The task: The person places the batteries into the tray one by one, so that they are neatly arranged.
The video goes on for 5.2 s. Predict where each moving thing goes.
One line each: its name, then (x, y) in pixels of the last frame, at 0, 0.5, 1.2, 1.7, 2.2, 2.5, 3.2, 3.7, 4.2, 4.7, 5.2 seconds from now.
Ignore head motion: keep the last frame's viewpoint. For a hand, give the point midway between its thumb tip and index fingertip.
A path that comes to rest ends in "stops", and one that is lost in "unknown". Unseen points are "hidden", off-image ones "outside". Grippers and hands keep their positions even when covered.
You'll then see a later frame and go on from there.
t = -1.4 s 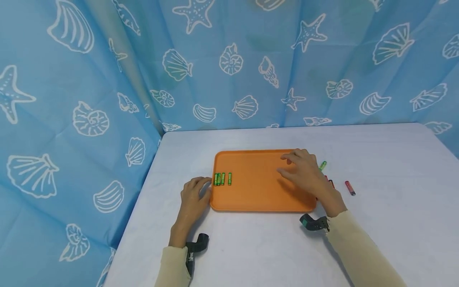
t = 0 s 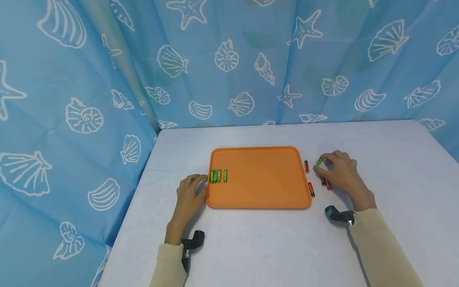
green battery: (319, 162) (315, 160) (293, 163) (276, 169) (262, 173) (252, 172) (239, 174) (234, 175) stops
right hand: (318, 163) (314, 161) (293, 164) (277, 171) (262, 175) (254, 175) (241, 175) (236, 176) (233, 176) (233, 175) (254, 175)

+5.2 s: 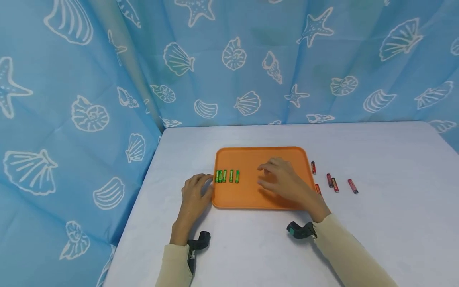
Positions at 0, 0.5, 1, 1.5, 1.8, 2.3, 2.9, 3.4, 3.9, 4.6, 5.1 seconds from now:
red and black battery: (318, 190) (318, 190) (318, 190) (318, 190) (318, 189) (317, 183) (300, 175) (271, 166) (258, 174) (249, 175) (245, 176)
right hand: (260, 176) (290, 182) (311, 180) (319, 188) (319, 190) (317, 185) (302, 175) (275, 168) (260, 175) (251, 176) (247, 176)

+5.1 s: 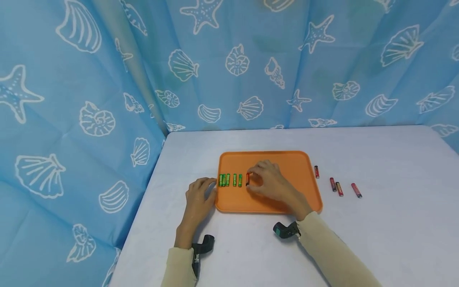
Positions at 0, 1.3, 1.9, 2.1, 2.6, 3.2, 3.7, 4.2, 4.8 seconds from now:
red and black battery: (316, 171) (316, 171) (316, 171) (316, 171) (316, 171) (316, 173) (318, 172) (310, 170) (293, 172)
right hand: (250, 180) (256, 174) (292, 169) (303, 166) (318, 169) (316, 172) (317, 172) (308, 170) (292, 173)

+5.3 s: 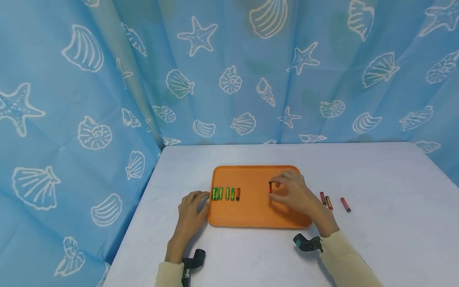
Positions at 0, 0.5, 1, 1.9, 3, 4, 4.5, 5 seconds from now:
red and black battery: (270, 187) (254, 192) (246, 193) (241, 193) (245, 195) stops
right hand: (270, 188) (255, 193) (247, 194) (243, 193) (280, 191) (319, 195) stops

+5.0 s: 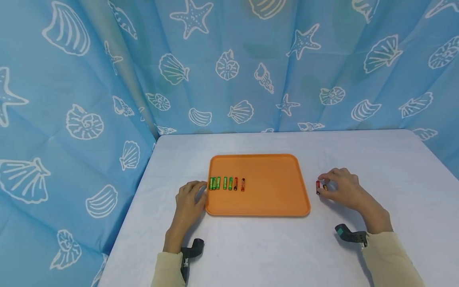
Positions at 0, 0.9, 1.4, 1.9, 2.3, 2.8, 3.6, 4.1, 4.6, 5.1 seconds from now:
red and black battery: (318, 187) (311, 181) (293, 179) (274, 181) (263, 181) (253, 184) (246, 185) stops
right hand: (318, 185) (310, 183) (293, 179) (275, 181) (265, 181) (255, 184) (249, 184) (250, 184) (264, 181) (295, 176)

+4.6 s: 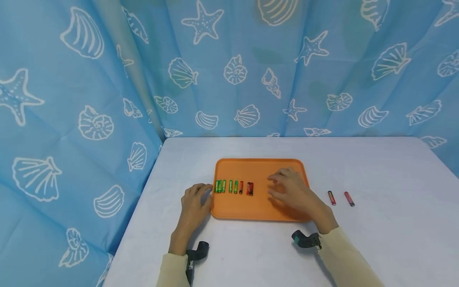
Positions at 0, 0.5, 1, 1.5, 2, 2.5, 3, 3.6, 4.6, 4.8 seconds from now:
orange-red and black battery: (332, 198) (332, 198) (332, 198) (333, 196) (334, 196) (316, 187) (295, 182) (270, 182) (247, 183) (245, 183)
right hand: (270, 185) (301, 180) (327, 187) (330, 197) (330, 196) (314, 189) (295, 183) (271, 183) (248, 184) (246, 185)

